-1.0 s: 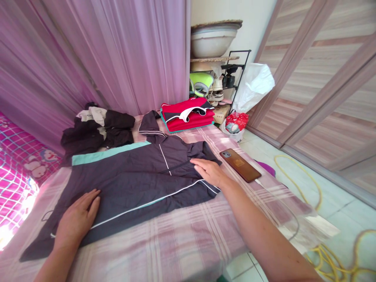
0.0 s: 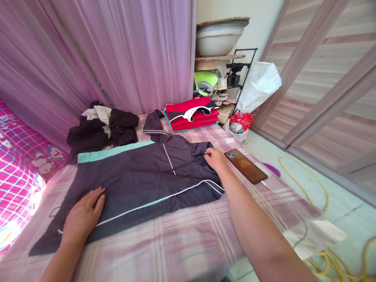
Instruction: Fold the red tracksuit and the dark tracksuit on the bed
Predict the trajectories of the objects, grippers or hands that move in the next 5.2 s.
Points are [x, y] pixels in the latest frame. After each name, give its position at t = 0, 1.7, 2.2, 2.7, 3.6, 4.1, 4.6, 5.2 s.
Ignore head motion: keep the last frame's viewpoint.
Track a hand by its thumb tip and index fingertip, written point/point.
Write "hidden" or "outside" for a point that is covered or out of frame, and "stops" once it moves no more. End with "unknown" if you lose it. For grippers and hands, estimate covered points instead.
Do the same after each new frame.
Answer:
right hand: [206, 156]/[204, 156] [193, 159]/[196, 151] [210, 144]/[206, 142] [206, 157]/[201, 156] [191, 153]/[192, 144] [189, 152]/[194, 145] [194, 151]/[199, 146] [179, 171]/[178, 164]

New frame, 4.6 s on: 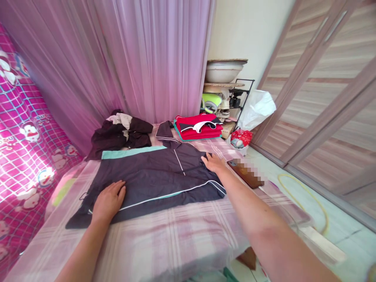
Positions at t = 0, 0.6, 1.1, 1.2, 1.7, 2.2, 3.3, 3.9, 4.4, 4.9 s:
left hand: [125, 188]/[125, 183] [125, 187]/[126, 182] [124, 186]/[125, 181] [127, 185]/[127, 183] [161, 190]/[157, 181] [120, 197]/[116, 189] stops
right hand: [201, 156]/[206, 153] [190, 170]/[188, 165] [197, 185]/[196, 176] [197, 185]/[196, 176] [199, 186]/[196, 177] [199, 187]/[197, 177] [201, 182]/[198, 179] stops

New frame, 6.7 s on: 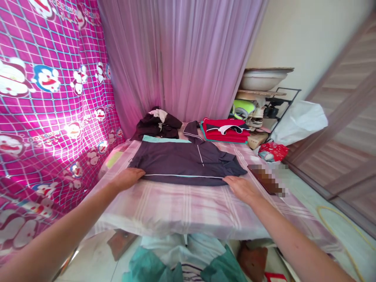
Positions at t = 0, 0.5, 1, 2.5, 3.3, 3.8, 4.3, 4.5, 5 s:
dark tracksuit jacket with white piping: [182, 161] [181, 165] [183, 168] stops
left hand: [139, 178]/[146, 176] [136, 180]/[140, 182] [155, 168]/[155, 167] [155, 168]/[154, 161] [168, 169]/[168, 164] [172, 173]/[171, 167] stops
right hand: [232, 185]/[221, 180] [235, 189]/[227, 190] [220, 171]/[215, 169] [206, 177]/[206, 170] [210, 176]/[210, 170] stops

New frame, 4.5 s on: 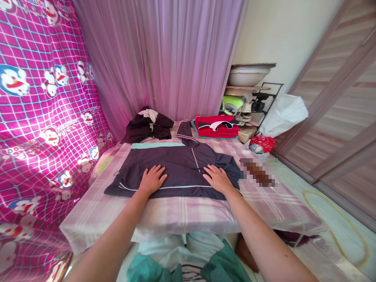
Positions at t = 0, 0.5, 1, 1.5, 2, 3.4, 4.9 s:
right hand: [204, 174]/[203, 168] [204, 175]/[204, 169] [204, 174]/[202, 169] [204, 174]/[203, 169] [204, 173]/[203, 168] [202, 163]/[203, 155] [198, 142]/[196, 142]

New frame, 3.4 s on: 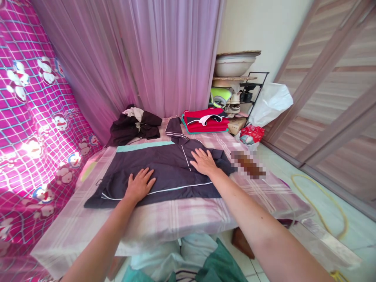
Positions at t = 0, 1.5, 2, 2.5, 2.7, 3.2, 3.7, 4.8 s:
dark tracksuit jacket with white piping: [164, 169] [162, 167] [164, 174] [165, 176] [166, 178] [161, 175] [165, 177] [168, 152]
left hand: [153, 179]/[154, 171] [120, 152]/[121, 154] [116, 173]/[122, 174] unknown
right hand: [193, 161]/[193, 153] [187, 139]/[186, 140] [196, 159]/[196, 159] [184, 142]/[187, 139] [178, 141]/[182, 138] [176, 143]/[172, 144] [187, 143]/[187, 144] [191, 149]/[188, 146]

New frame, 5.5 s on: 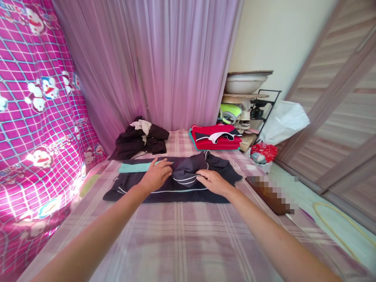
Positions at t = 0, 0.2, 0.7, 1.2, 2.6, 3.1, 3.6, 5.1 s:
dark tracksuit jacket with white piping: [175, 179] [176, 177] [175, 183] [171, 190] [170, 191] [171, 190] [170, 193] [173, 185]
left hand: [170, 172]/[172, 174] [161, 175]/[161, 177] [152, 169]/[150, 174] [144, 168]/[142, 163] stops
right hand: [196, 178]/[192, 179] [190, 187]/[185, 187] [210, 155]/[212, 156] [211, 165]/[213, 159] [212, 160]/[214, 158] [214, 159]/[211, 157] [215, 159]/[211, 158] [210, 176]/[204, 168]

